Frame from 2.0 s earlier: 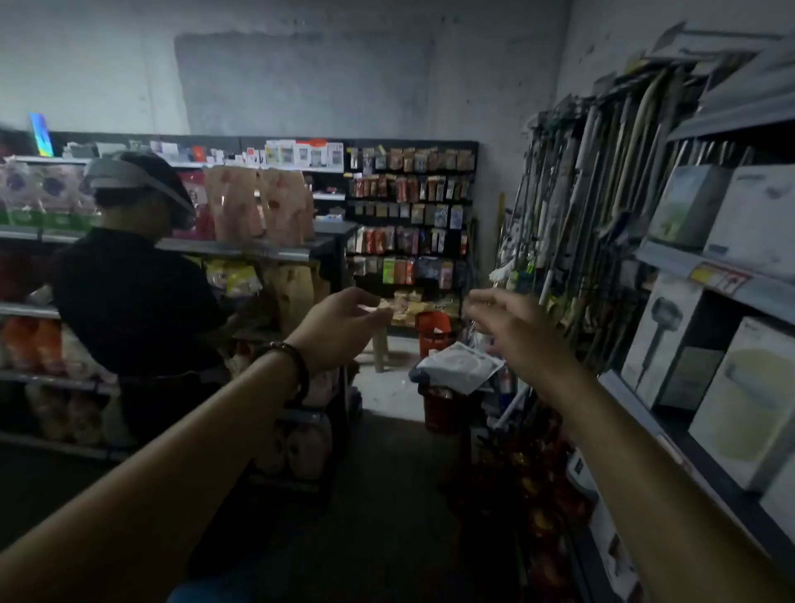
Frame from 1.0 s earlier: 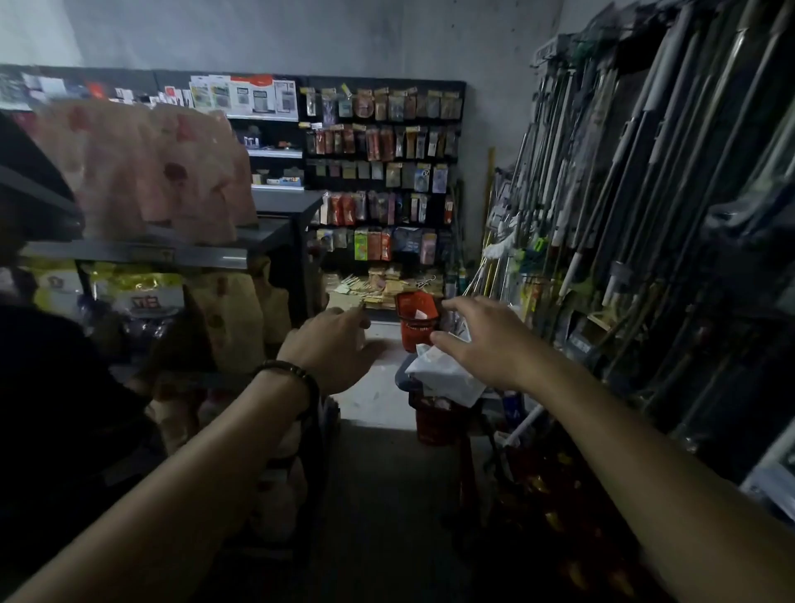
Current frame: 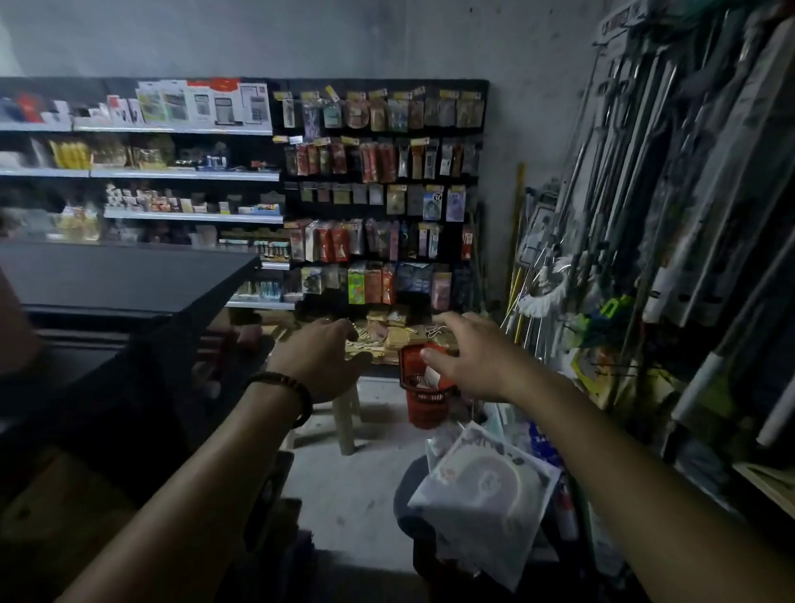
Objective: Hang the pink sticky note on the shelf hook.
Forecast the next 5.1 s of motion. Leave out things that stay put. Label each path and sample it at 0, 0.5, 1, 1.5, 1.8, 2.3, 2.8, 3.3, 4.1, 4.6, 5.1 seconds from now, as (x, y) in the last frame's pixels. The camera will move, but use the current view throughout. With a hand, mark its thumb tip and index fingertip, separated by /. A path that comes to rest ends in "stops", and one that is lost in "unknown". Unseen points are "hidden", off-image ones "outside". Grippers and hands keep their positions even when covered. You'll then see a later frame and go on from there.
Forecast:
left hand: (370, 355)/(356, 335) (362, 287)/(354, 279) (355, 266)/(348, 263) (347, 261)/(341, 258) (355, 254)/(349, 252) (367, 246)/(362, 245) (366, 246)/(362, 247) (368, 250)/(364, 250) (353, 271)/(352, 272) (353, 303)/(353, 303) (349, 315)/(351, 314)
right hand: (420, 347)/(433, 311) (397, 277)/(407, 260) (376, 258)/(381, 248) (363, 253)/(369, 247) (368, 250)/(373, 245) (374, 242)/(378, 240) (376, 248)/(380, 247) (377, 252)/(379, 251) (362, 272)/(362, 273) (364, 305)/(365, 305) (361, 313)/(364, 312)

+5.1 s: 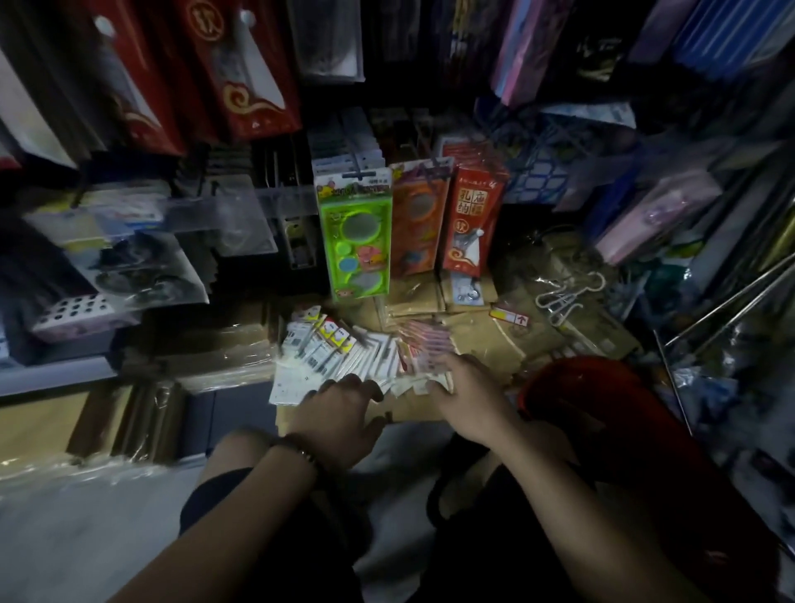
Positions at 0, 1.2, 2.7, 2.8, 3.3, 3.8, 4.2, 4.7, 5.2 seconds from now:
pink sticky note pack: hidden (415, 336) (387, 314) (357, 291) (58, 132) outside hidden hidden hidden
pink sticky note pack: hidden (410, 345) (344, 308) (306, 285) (10, 177) outside outside outside outside
left hand: (388, 415)/(383, 391) (414, 362)/(413, 359) (373, 319)/(354, 292) (344, 302)/(314, 265) (29, 135)/outside unknown
right hand: (428, 381)/(430, 361) (424, 328)/(420, 325) (397, 284)/(402, 308) (375, 261)/(391, 294) (93, 23)/(192, 122) unknown

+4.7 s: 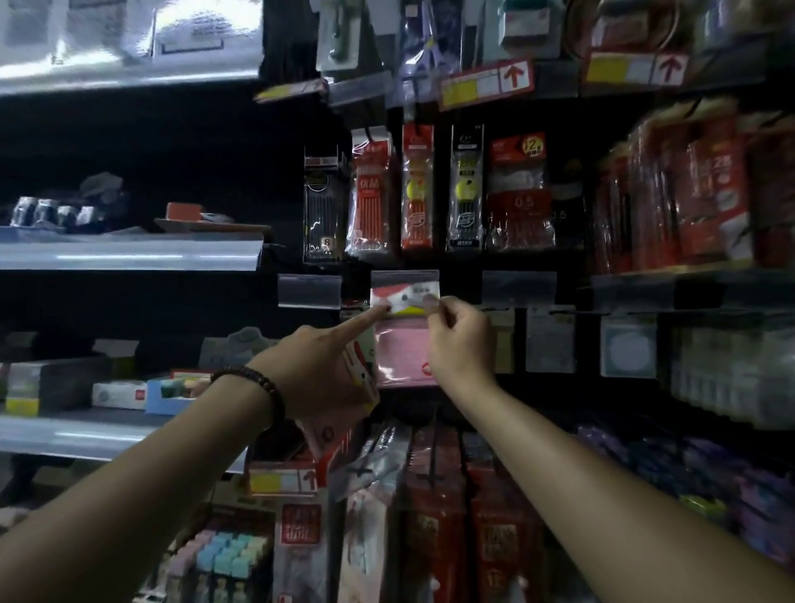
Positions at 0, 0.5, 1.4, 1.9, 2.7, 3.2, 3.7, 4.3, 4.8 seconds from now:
pink sticky note pack: (344, 404) (353, 406) (406, 369) (411, 332) (411, 340) stops
left hand: (372, 391)/(388, 298) (380, 384)/(389, 313) (393, 361)/(398, 343) (396, 335)/(389, 288) (395, 334)/(398, 306) (389, 369)/(385, 342) outside outside outside
right hand: (428, 303)/(418, 311) (431, 302)/(428, 330) (426, 326)/(424, 360) (437, 294)/(426, 309) (430, 303)/(444, 336) (450, 341)/(476, 376) outside outside outside

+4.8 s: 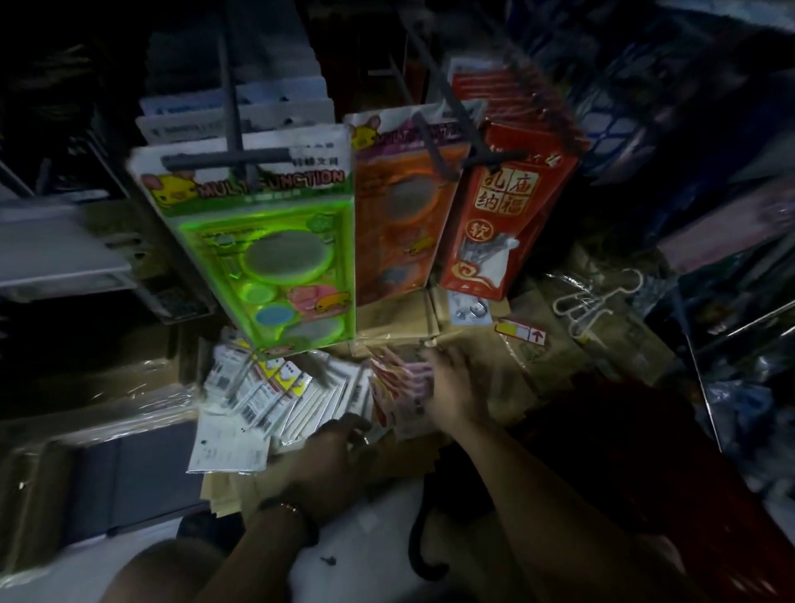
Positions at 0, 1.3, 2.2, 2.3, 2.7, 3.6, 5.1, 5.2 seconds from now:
left hand: (380, 446)/(376, 428) (411, 417)/(393, 382) unknown
right hand: (431, 389)/(422, 355) (459, 380)/(460, 368) unknown

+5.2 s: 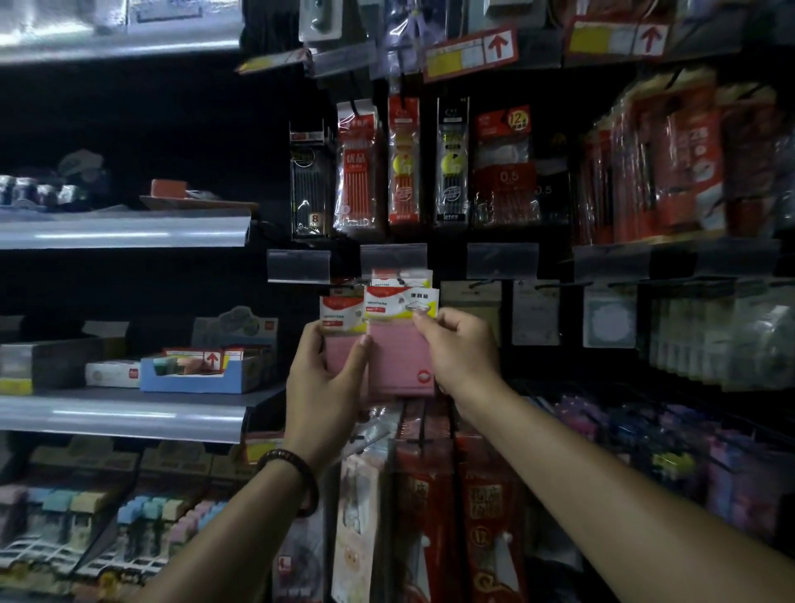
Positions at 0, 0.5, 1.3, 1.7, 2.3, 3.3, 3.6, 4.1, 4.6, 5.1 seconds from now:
pink sticky note pack: (401, 341) (398, 308) (405, 318) (401, 279) hidden hidden hidden hidden hidden hidden
pink sticky note pack: (344, 348) (336, 352) (361, 348) (396, 339) (397, 309) stops
left hand: (365, 338)/(354, 328) (339, 338)/(329, 326) (360, 332)/(345, 322) (369, 326)/(353, 310) (377, 317)/(375, 275) (408, 371)/(398, 321) (491, 547)/(501, 538) outside outside outside
right hand: (418, 311)/(430, 347) (414, 275)/(412, 296) (423, 291)/(431, 330) (416, 296)/(419, 322) (420, 271)/(414, 285) (438, 337)/(459, 357) (578, 472)/(610, 507) outside outside outside

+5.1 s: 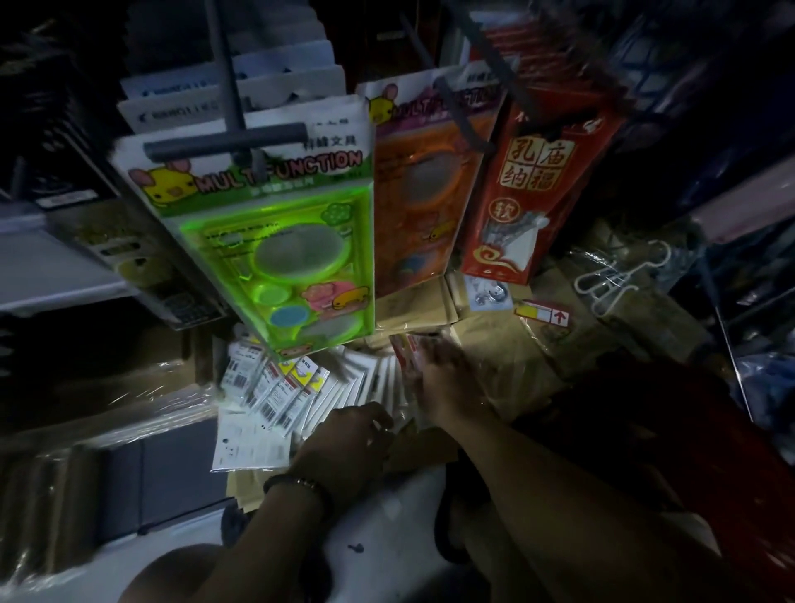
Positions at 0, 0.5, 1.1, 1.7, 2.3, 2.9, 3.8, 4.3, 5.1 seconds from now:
pink sticky note pack: (416, 370) (421, 391) (267, 587) hidden hidden hidden hidden hidden hidden
left hand: (392, 435)/(392, 427) (385, 439)/(370, 413) (285, 555)/(281, 481) unknown
right hand: (412, 371)/(424, 344) (437, 395)/(436, 367) (325, 512)/(311, 485) unknown

